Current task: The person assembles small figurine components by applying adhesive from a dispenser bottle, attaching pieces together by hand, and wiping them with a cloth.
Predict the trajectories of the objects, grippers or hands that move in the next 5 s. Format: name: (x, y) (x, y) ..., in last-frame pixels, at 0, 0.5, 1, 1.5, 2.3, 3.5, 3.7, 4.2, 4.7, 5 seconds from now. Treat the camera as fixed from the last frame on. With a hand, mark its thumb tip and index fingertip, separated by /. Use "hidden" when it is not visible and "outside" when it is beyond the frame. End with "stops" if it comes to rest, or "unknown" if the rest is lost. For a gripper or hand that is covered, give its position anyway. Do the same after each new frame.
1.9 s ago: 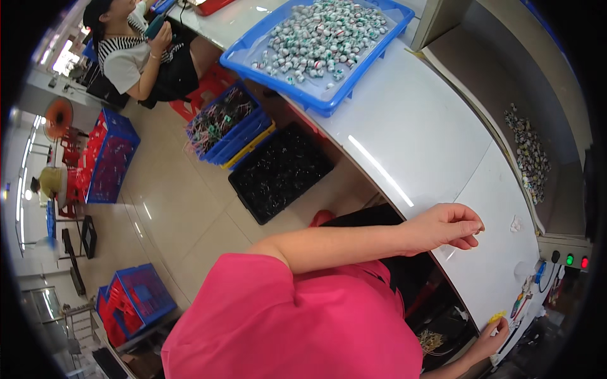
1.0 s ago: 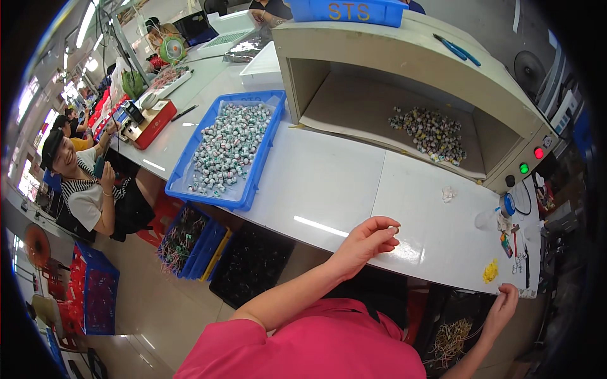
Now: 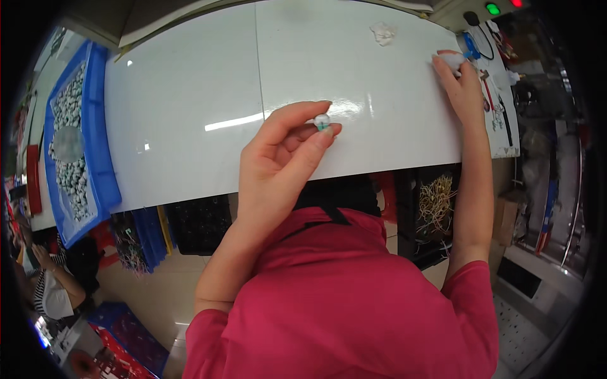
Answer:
small white and green figurine: (322, 122) (321, 132) (321, 140) (332, 146) (329, 147) (325, 141) (331, 139) (321, 136) (316, 134) (322, 140)
glue bottle with blue needle tip: (452, 62) (448, 137) (428, 150) (421, 160) (410, 160) (436, 77) stops
crumpled white cloth: (383, 34) (383, 34) (383, 34) (383, 34) (383, 34) (383, 34) (383, 34) (382, 38) (355, 134) (336, 151)
left hand: (324, 136)/(323, 105) (316, 146)/(316, 119) (322, 151)/(324, 125) (325, 152)/(333, 133) (323, 154)/(332, 133) (316, 148)/(319, 128) (320, 147)/(320, 129) (316, 146)/(313, 123) (313, 147)/(308, 121) (318, 151)/(311, 124)
right hand: (435, 62)/(442, 57) (422, 152)/(440, 119) (404, 174)/(421, 138) (402, 183)/(420, 152) (388, 181)/(409, 152) (414, 122)/(432, 111) (337, 150)/(356, 133) (390, 52)/(391, 35) (364, 129)/(363, 119) (343, 136)/(340, 129)

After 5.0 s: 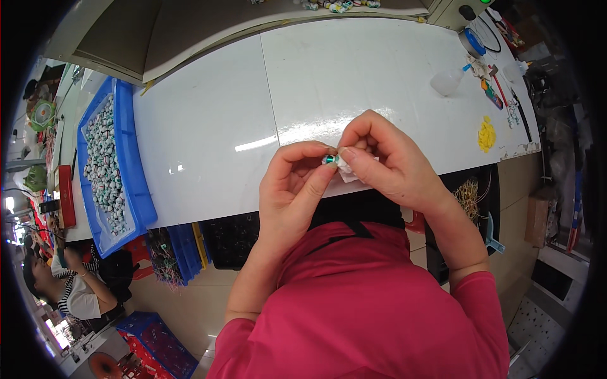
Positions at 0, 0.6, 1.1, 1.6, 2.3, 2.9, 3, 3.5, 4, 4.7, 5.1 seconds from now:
small white and green figurine: (331, 160) (336, 163) (342, 159) (347, 160) (344, 154) (346, 154) (347, 152) (369, 153) (357, 138) (355, 145) (357, 145)
crumpled white cloth: (349, 168) (360, 153) (315, 123) stops
left hand: (328, 170)/(320, 146) (325, 171)/(318, 150) (328, 166)/(329, 153) (332, 166)/(334, 155) (335, 169)/(332, 149) (337, 167)/(329, 150) (340, 166)/(332, 150) (346, 165)/(335, 151) (349, 166)/(344, 150) (346, 167)/(344, 153) (349, 169)/(343, 155)
right hand: (348, 156)/(347, 149) (352, 154)/(353, 143) (343, 172)/(356, 154) (347, 170)/(363, 155) (348, 164)/(363, 156) (348, 162)/(366, 150) (349, 161)/(368, 149) (360, 156)/(374, 140) (373, 139)/(386, 119) (366, 149)/(379, 133) (373, 143)/(384, 128)

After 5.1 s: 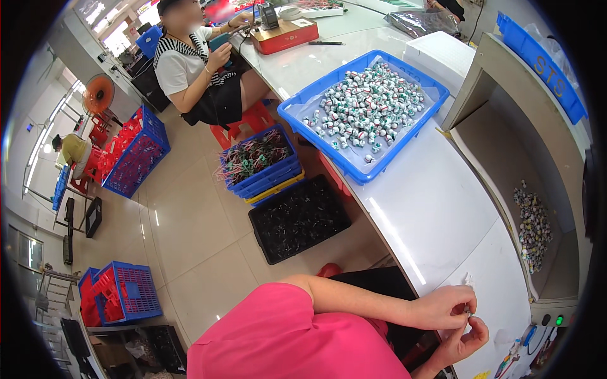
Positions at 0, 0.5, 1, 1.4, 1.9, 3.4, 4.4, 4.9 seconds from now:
left hand: (463, 318)/(466, 311) (461, 318)/(465, 311) (461, 320)/(465, 312) (460, 320)/(465, 312) (461, 318)/(465, 311) (460, 318)/(465, 311) (458, 306)/(468, 299) (459, 310)/(470, 303)

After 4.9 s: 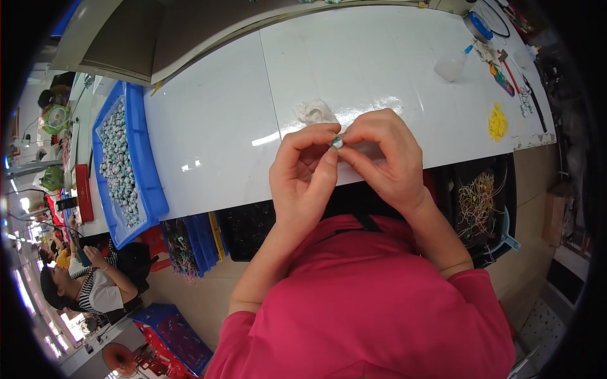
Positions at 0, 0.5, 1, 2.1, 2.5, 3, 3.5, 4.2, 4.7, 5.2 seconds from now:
small white and green figurine: hidden hidden hidden outside (326, 146) (328, 152) (325, 151) (327, 150) stops
left hand: (329, 156)/(325, 136) (206, 171)/(198, 154) (122, 291)/(125, 282) (242, 5)/(234, 9) (314, 137)/(317, 128) (310, 155)/(317, 136) (306, 150)/(318, 135) (311, 152)/(317, 135) (311, 153)/(317, 134) (317, 148)/(331, 136)
right hand: (341, 151)/(352, 135) (348, 149)/(348, 142) (342, 155)/(342, 149) (326, 145)/(322, 115) (326, 166)/(335, 149) (333, 165)/(341, 149) unknown

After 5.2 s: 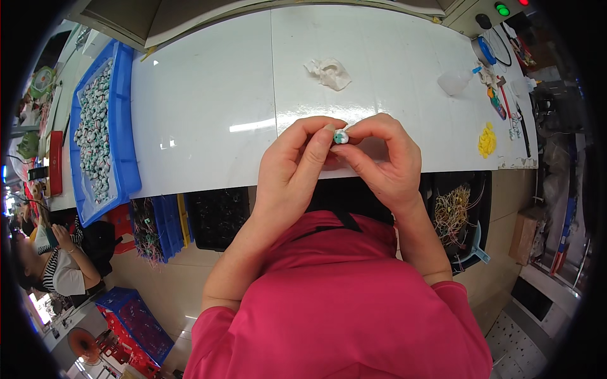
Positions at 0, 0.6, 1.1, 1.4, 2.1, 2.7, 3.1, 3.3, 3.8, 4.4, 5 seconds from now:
small white and green figurine: (340, 137) (342, 143) (335, 137) (333, 138) (314, 138) (316, 138) (316, 139) (317, 139) (315, 137) (333, 131) (343, 138)
glue bottle with blue needle tip: (454, 81) (454, 81) (454, 81) (454, 81) (421, 162) (402, 157) (402, 158) (402, 158) (430, 97) (434, 78) (434, 78)
left hand: (327, 132)/(340, 124) (327, 134)/(337, 130) (323, 144)/(331, 128) (320, 137)/(332, 124) (296, 139)/(305, 125) (299, 141)/(307, 124) (299, 141)/(308, 125) (301, 143)/(309, 126) (298, 139)/(310, 123) (325, 149)/(325, 127) (339, 153)/(333, 129)
right hand: (339, 149)/(353, 133) (337, 156)/(357, 141) (359, 152)/(371, 133) (475, 87)/(494, 77) (393, 187)/(415, 151) (378, 181)/(402, 150) (379, 182)/(401, 151) (380, 182)/(402, 151) (418, 110)/(420, 91) (359, 145)/(355, 123) (356, 146)/(354, 132)

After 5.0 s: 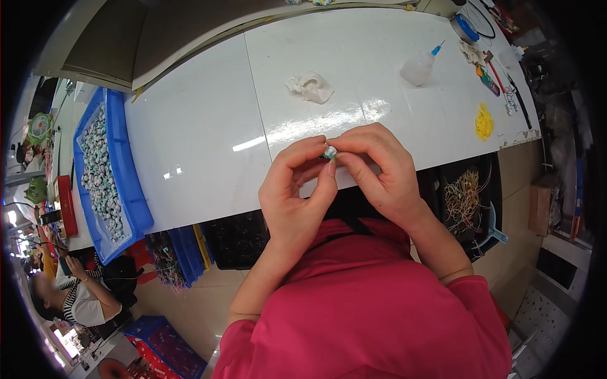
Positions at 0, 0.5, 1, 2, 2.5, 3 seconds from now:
small white and green figurine: (330, 153) (323, 151) (341, 149) (345, 144) (342, 149) (341, 155)
left hand: (329, 168)/(319, 145) (321, 165)/(310, 146) (338, 171)/(328, 156) (342, 165)/(333, 153) (339, 171)/(330, 158) (343, 171)/(332, 159)
right hand: (345, 158)/(340, 144) (338, 154)/(332, 144) (359, 150)/(352, 142) (361, 145)/(354, 137) (357, 151)/(350, 142) unknown

